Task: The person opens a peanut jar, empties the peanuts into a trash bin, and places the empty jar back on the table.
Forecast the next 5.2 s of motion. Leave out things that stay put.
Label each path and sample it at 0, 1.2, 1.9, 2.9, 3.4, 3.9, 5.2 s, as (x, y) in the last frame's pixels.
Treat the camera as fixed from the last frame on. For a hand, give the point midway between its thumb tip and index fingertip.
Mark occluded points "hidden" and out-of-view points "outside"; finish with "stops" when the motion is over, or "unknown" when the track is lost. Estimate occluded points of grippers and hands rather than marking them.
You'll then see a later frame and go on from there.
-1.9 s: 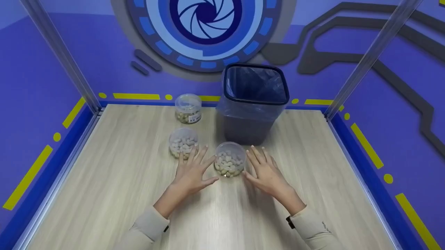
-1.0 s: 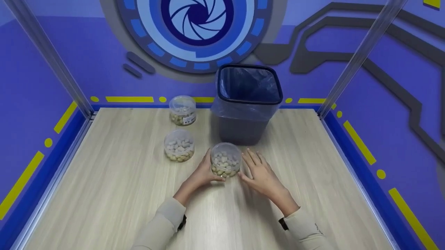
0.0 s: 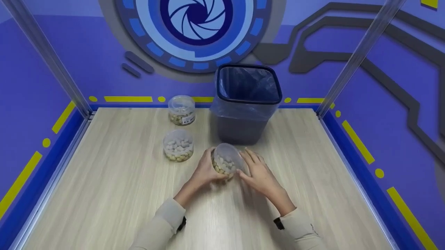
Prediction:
clear plastic peanut jar: (225, 163) (221, 161) (220, 162) (222, 164) (219, 170) (214, 161) (209, 160)
round translucent jar lid: (229, 157) (232, 159) (229, 161) (233, 162) (228, 170) (242, 162) (232, 169)
left hand: (225, 164) (226, 164) (225, 164) (224, 164) (226, 170) (216, 165) (210, 164)
right hand: (242, 163) (230, 156) (227, 161) (233, 157) (228, 173) (242, 162) (248, 164)

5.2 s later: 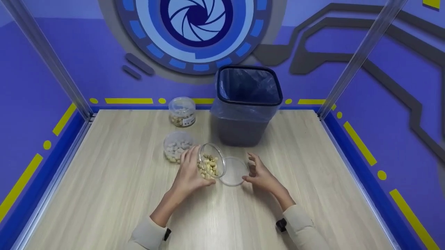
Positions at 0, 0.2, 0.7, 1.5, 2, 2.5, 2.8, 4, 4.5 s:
clear plastic peanut jar: (209, 162) (209, 161) (203, 150) (214, 82) (230, 76) (233, 75) (234, 71) (235, 74) (234, 77)
left hand: (210, 166) (210, 165) (204, 154) (215, 84) (233, 77) (236, 72) (234, 68) (236, 73) (235, 73)
right hand: (249, 166) (257, 158) (283, 128) (284, 97) (284, 100) stops

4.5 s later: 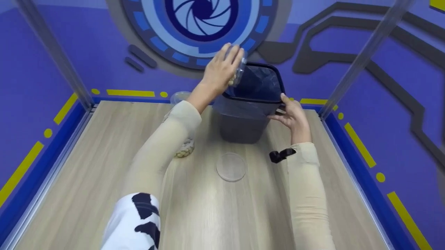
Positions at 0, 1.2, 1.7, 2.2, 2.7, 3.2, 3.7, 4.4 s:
clear plastic peanut jar: (236, 72) (239, 71) (238, 69) (240, 68) (239, 63) (238, 65) (240, 64) (243, 71)

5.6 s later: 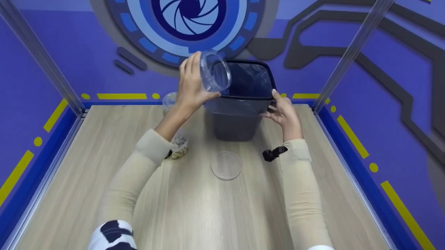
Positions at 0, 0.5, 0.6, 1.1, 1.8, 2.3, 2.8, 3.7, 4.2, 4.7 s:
clear plastic peanut jar: (213, 72) (192, 103) (189, 114) (187, 146) (195, 160) (198, 162) (198, 165) (221, 167) (226, 164) (226, 158)
left hand: (214, 78) (193, 108) (190, 119) (190, 150) (195, 163) (197, 165) (196, 169) (218, 171) (224, 169) (225, 162)
right hand: (277, 95) (278, 95) (279, 95) (279, 95) (272, 107) (251, 137) (244, 149) (237, 152) (235, 151) (234, 150)

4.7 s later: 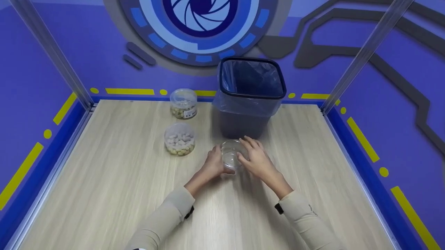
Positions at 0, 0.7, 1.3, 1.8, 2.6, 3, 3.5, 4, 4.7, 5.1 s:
clear plastic peanut jar: (180, 142) (180, 142) (180, 142) (180, 142) (180, 142) (183, 141) (188, 148) (190, 151) (190, 154) (189, 155)
round translucent jar lid: (179, 135) (179, 135) (179, 135) (180, 135) (181, 135) (187, 137) (196, 143) (199, 147) (199, 152) (198, 153)
left hand: (231, 161) (198, 148) (174, 142) (176, 143) (179, 141) (186, 143) (193, 151) (199, 155) (199, 157) (197, 158)
right hand: (241, 148) (235, 149) (210, 149) (203, 147) (206, 144) (206, 142) (202, 141) (200, 142) (198, 151) (196, 153)

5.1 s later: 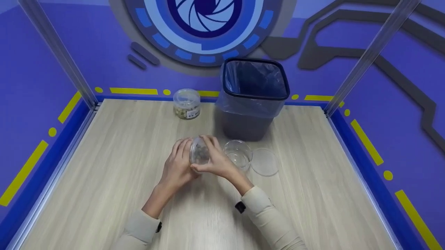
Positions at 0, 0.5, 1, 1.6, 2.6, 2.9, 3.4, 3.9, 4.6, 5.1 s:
clear plastic peanut jar: (191, 155) (193, 155) (193, 157) (170, 140) (167, 139) (169, 141) (171, 141) (173, 138) (186, 126) (208, 114)
round translucent jar lid: (200, 153) (202, 154) (203, 159) (199, 154) (191, 158) (193, 156) stops
left hand: (199, 158) (202, 155) (200, 159) (170, 144) (166, 144) (169, 146) (172, 147) (173, 144) (186, 130) (207, 116)
right hand: (199, 153) (200, 158) (203, 166) (198, 155) (199, 156) (200, 157) (200, 158) (215, 139) (292, 95) (286, 95)

